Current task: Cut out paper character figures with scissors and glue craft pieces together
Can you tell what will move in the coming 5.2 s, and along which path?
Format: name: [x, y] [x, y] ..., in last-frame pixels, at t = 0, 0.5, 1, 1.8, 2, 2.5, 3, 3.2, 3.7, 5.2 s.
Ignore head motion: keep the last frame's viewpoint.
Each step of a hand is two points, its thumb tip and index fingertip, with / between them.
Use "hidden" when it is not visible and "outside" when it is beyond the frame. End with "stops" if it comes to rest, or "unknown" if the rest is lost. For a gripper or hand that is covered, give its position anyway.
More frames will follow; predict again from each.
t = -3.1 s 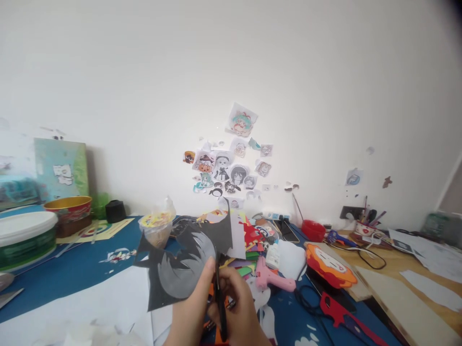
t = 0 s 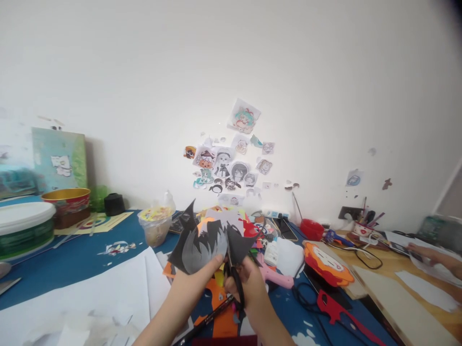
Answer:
gray hair cutout on black paper: [202, 247] [204, 246] [211, 245] [204, 226] [210, 226] [208, 227] [207, 234] [209, 236] [210, 238] [209, 240]
black-handled scissors: [232, 271] [234, 270] [234, 265] [243, 290] [238, 276] [232, 273] [233, 271] [234, 269] [236, 266] [236, 271]
left hand: [221, 252]/[214, 247] [220, 256]/[215, 254] [225, 249]/[221, 258] [211, 240]/[207, 239] [214, 240]/[211, 234] [211, 239]/[207, 241] [218, 245]/[210, 254] [222, 250]/[216, 263] [226, 251]/[223, 260] [224, 252]/[218, 256]
right hand: [218, 279]/[224, 262] [220, 278]/[226, 257] [227, 272]/[225, 258] [270, 313]/[227, 295] [257, 296]/[225, 280] [239, 291]/[222, 275] [240, 288]/[221, 268] [242, 282]/[223, 260] [240, 276]/[222, 267] [232, 277]/[224, 266]

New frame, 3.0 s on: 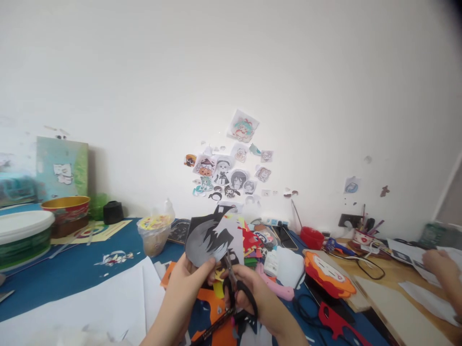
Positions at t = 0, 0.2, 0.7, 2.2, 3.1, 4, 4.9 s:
gray hair cutout on black paper: [207, 243] [208, 246] [210, 247] [209, 250] [209, 242] [212, 235] [223, 245]
black-handled scissors: [232, 282] [234, 279] [236, 276] [236, 282] [233, 282] [225, 288] [228, 292]
left hand: [218, 255]/[209, 263] [221, 259]/[215, 274] [225, 261]/[223, 270] [224, 261]/[217, 266] [214, 255]/[206, 265] [214, 253]/[211, 265] [210, 259]/[214, 266]
right hand: [240, 299]/[220, 279] [241, 293]/[223, 270] [239, 286]/[221, 278] [232, 288]/[224, 276] [225, 289]/[222, 276] [221, 310]/[214, 287] [216, 320]/[214, 289]

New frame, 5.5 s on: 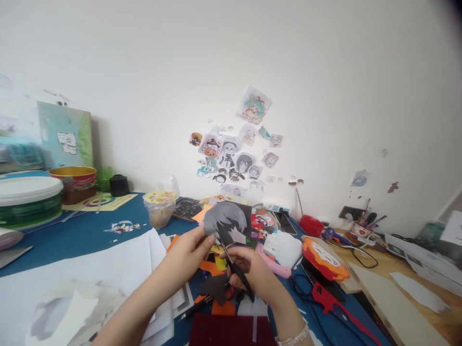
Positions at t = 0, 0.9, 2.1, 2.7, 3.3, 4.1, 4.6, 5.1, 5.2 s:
gray hair cutout on black paper: [226, 222] [232, 229] [236, 226] [237, 228] [237, 226] [223, 222] [221, 226] stops
black-handled scissors: [232, 266] [236, 267] [235, 264] [235, 265] [236, 264] [239, 263] stops
left hand: [216, 236]/[211, 249] [214, 234]/[208, 247] [219, 236]/[208, 249] [221, 239]/[211, 253] [221, 237]/[215, 250] [226, 240]/[219, 255] [231, 240]/[227, 240] [230, 239]/[224, 234] [229, 238]/[224, 233]
right hand: [222, 290]/[218, 261] [227, 286]/[223, 265] [228, 285]/[223, 260] [228, 287]/[222, 258] [225, 285]/[223, 259] [236, 278]/[223, 251] [241, 282]/[224, 251] [248, 274]/[225, 255] [247, 277]/[225, 257]

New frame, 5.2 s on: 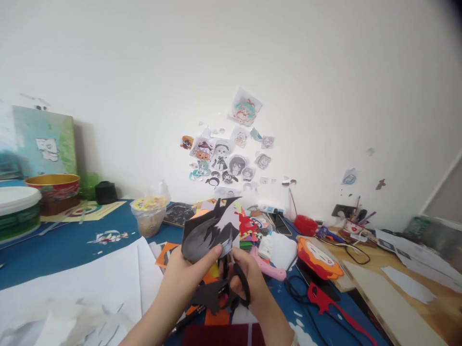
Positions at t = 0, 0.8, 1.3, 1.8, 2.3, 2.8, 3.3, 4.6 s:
gray hair cutout on black paper: [209, 234] [207, 235] [207, 225] [211, 226] [220, 232] [218, 228] [222, 234] [224, 235]
black-handled scissors: [232, 268] [230, 268] [229, 265] [222, 267] [222, 271] stops
left hand: [220, 245]/[215, 239] [221, 244]/[217, 247] [210, 233]/[206, 245] [209, 238]/[204, 219] [211, 243]/[208, 219] [209, 236]/[206, 223] [213, 243]/[209, 257] [213, 240]/[206, 259]
right hand: [237, 286]/[216, 264] [230, 289]/[220, 269] [225, 286]/[214, 259] [215, 294]/[208, 270] [212, 292]/[208, 271] [212, 291]/[207, 269] [214, 293]/[208, 272] [218, 289]/[210, 259]

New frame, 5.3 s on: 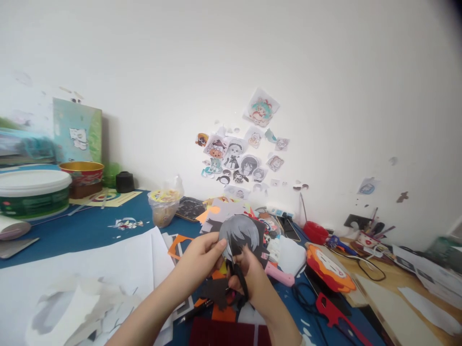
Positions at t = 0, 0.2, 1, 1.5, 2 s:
gray hair cutout on black paper: [239, 235] [239, 235] [232, 225] [232, 226] [234, 230]
left hand: [230, 239]/[219, 256] [230, 238]/[220, 253] [225, 230]/[216, 246] [223, 231]/[212, 248] [223, 234]/[209, 250]
right hand: [224, 278]/[227, 245] [220, 277]/[229, 249] [221, 284]/[234, 232] [221, 283]/[233, 235] [224, 282]/[230, 241]

